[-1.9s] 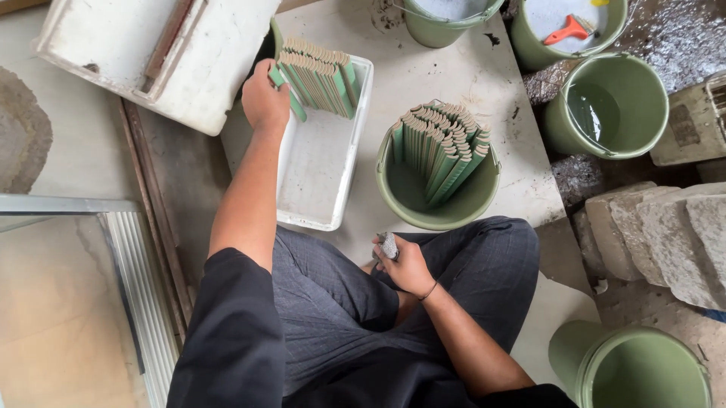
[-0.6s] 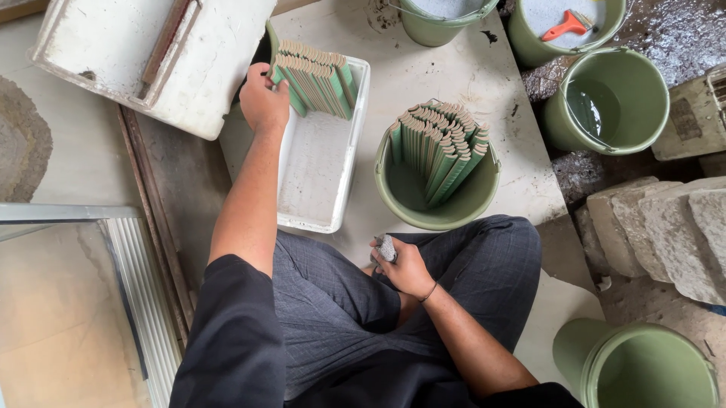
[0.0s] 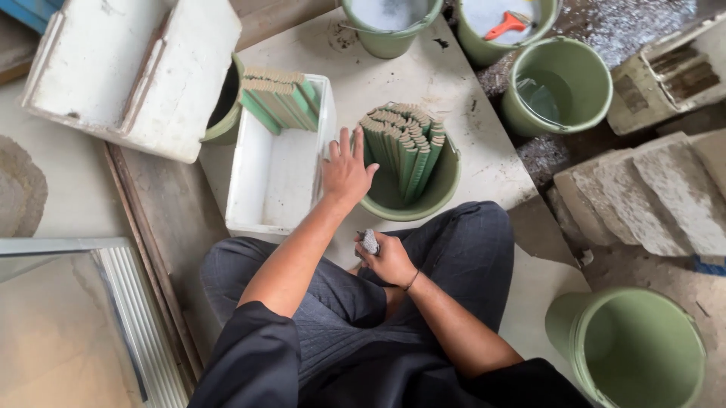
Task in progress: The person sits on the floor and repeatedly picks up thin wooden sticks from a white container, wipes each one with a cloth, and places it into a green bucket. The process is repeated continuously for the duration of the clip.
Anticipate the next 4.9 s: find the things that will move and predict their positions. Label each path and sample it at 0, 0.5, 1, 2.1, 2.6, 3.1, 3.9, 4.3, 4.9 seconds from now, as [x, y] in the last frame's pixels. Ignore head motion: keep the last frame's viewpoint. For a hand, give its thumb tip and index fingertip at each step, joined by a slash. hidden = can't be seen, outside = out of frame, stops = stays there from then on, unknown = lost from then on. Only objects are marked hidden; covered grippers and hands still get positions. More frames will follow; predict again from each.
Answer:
grey cloth: [369, 241] [386, 231] [389, 232] [425, 189] [421, 197] [387, 242] [384, 256] [409, 229] [386, 233]
flat green and tan stick: [367, 164] [373, 182] [370, 192] [398, 232] [397, 234] [379, 243] [339, 199] [392, 250] [366, 229]
left hand: [377, 166]/[360, 132] [373, 172]/[373, 159] [370, 185]/[368, 169] [386, 265]/[389, 269] [383, 267]/[390, 265] [358, 227]/[367, 222] [350, 204]/[357, 190] [372, 229]/[404, 271] [355, 219]/[377, 203]
right hand: [356, 244]/[357, 244] [370, 233]/[367, 233] [379, 225]/[372, 225] [424, 168]/[410, 173] [426, 179]/[399, 188] [364, 235]/[366, 246] [371, 251]/[383, 269] [402, 216]/[403, 184] [378, 231]/[393, 191]

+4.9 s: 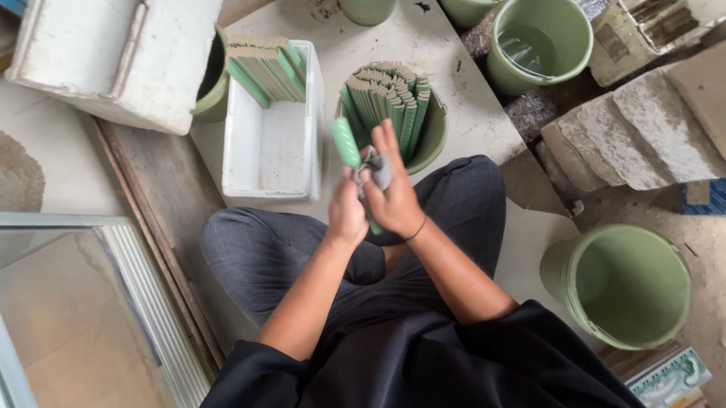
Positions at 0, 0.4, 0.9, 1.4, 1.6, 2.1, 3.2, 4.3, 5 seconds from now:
grey cloth: [375, 171] [382, 199] [434, 168] [404, 175] [394, 182] [362, 206] [363, 190] [362, 190] [386, 178]
flat green and tan stick: [357, 173] [295, 152] [394, 169] [390, 177] [385, 198] [285, 164] [254, 86] [255, 83] [248, 82]
left hand: [345, 163]/[367, 150] [270, 146]/[293, 122] [386, 198]/[371, 197] [382, 192]/[391, 215] [362, 176]/[357, 160] [220, 139]/[245, 131] [252, 79]/[237, 64] [249, 75]/[236, 61] [358, 110]/[352, 105]
right hand: [368, 170]/[379, 129] [361, 201]/[370, 166] [430, 152]/[424, 159] [384, 172]/[376, 162] [380, 183]/[381, 189] [352, 213]/[357, 211] [353, 196]/[350, 192] [352, 197]/[349, 192] [366, 177]/[366, 175]

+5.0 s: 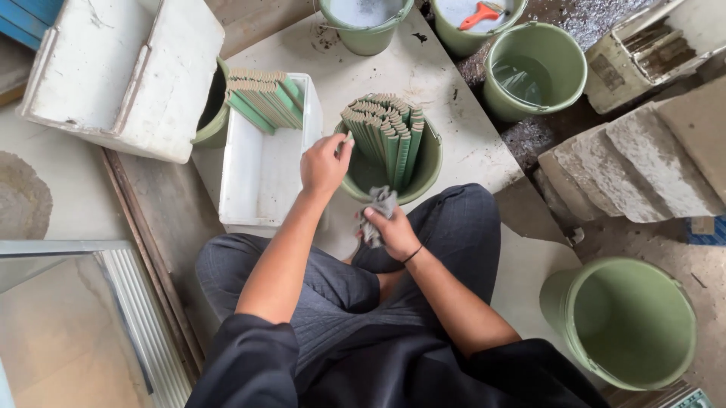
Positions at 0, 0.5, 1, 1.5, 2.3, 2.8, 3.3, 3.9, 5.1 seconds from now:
grey cloth: [379, 211] [391, 205] [415, 166] [385, 192] [392, 182] [373, 212] [350, 243] [360, 244] [356, 229]
flat green and tan stick: [347, 150] [382, 211] [389, 217] [378, 202] [383, 213] [371, 208] [310, 192] [317, 210] [257, 117]
left hand: [353, 145]/[347, 139] [387, 264]/[382, 253] [376, 259]/[374, 245] [364, 251]/[360, 236] [372, 254]/[369, 239] [342, 223]/[345, 220] [294, 172]/[295, 162] [289, 185]/[300, 176] [249, 107]/[230, 101]
right hand: [359, 209]/[360, 207] [376, 205]/[370, 203] [405, 156]/[396, 152] [376, 182]/[370, 171] [404, 157]/[381, 177] [357, 207]/[353, 222] [334, 253]/[346, 251] [352, 232]/[354, 240] [347, 222]/[352, 232]

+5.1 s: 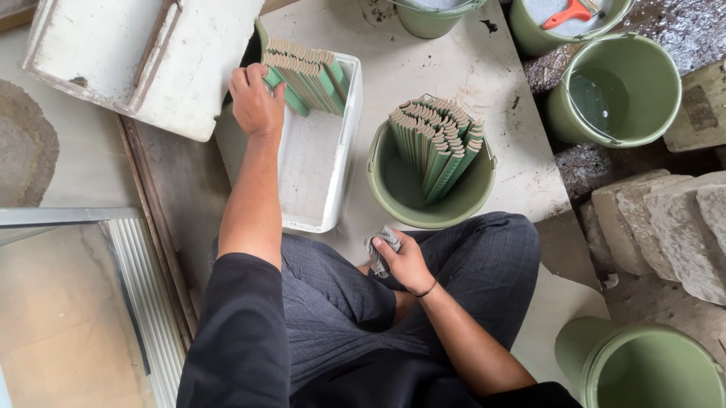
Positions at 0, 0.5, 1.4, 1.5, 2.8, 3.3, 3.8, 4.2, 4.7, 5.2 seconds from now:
grey cloth: [382, 247] [384, 247] [377, 248] [380, 252] [456, 199] [419, 231] [401, 277] [491, 224] [446, 230] [379, 276]
flat green and tan stick: hidden hidden [428, 164] [424, 184] [421, 229] [416, 206] [348, 219] [415, 245] [428, 237] [355, 230]
left hand: [283, 83]/[263, 75] [284, 86]/[268, 70] [434, 193]/[438, 179] [428, 196]/[433, 184] [406, 269]/[403, 270] [403, 254]/[399, 255] [319, 188]/[350, 200] [369, 281]/[375, 261] [409, 286]/[414, 263] [339, 221]/[347, 242]
right hand: [374, 239]/[376, 249] [373, 238]/[377, 249] [371, 233]/[371, 236] [374, 235]/[370, 242] [449, 186]/[439, 179] [414, 215]/[407, 220] [379, 280]/[384, 283] [482, 208]/[467, 218] [439, 221]/[430, 210] [359, 285]/[364, 273]

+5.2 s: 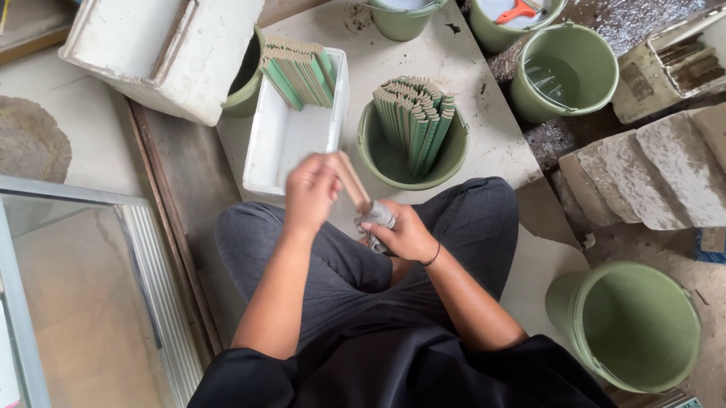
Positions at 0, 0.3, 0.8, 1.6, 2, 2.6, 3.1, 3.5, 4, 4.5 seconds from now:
grey cloth: [377, 220] [378, 212] [379, 201] [377, 202] [375, 203] [377, 209] [378, 204] [385, 206] [407, 186] [427, 150]
flat green and tan stick: [353, 185] [342, 181] [283, 89] stops
flat green and tan stick: hidden hidden hidden hidden hidden [419, 142] [412, 153] [391, 163] [410, 166] [407, 189]
left hand: [339, 158]/[347, 178] [313, 157]/[317, 157] [271, 84]/[264, 67] [275, 78]/[264, 66] [328, 88]/[329, 79] [413, 156]/[416, 125] [410, 149]/[408, 134] [390, 155]/[395, 144] [402, 229]/[395, 217] [392, 233]/[384, 240]
right hand: [360, 228]/[363, 219] [375, 214]/[370, 192] [367, 205]/[367, 194] [366, 206]/[365, 196] [366, 207]/[366, 196] [370, 213]/[370, 209] [373, 211]/[373, 201] [372, 198]/[373, 197] [398, 179]/[393, 164] [429, 133]/[421, 126]

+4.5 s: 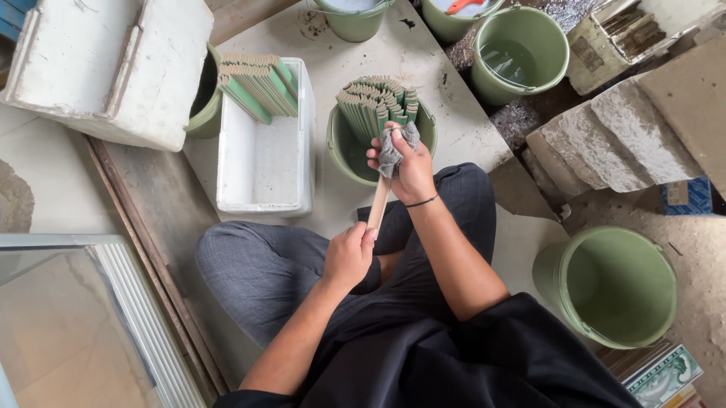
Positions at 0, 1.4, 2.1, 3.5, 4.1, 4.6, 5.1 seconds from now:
grey cloth: [397, 146] [420, 164] [381, 188] [352, 211] stops
flat green and tan stick: [383, 187] [358, 196] [384, 164] [245, 134] [254, 101] stops
left hand: [375, 232]/[368, 241] [328, 208]/[335, 201] [381, 211]/[388, 219] [234, 114]/[219, 89] [258, 101]/[249, 88] [243, 92]/[243, 90] [246, 97]/[249, 108]
right hand: [396, 129]/[388, 123] [407, 156]/[408, 142] [368, 179]/[364, 164] [346, 221]/[344, 211] stops

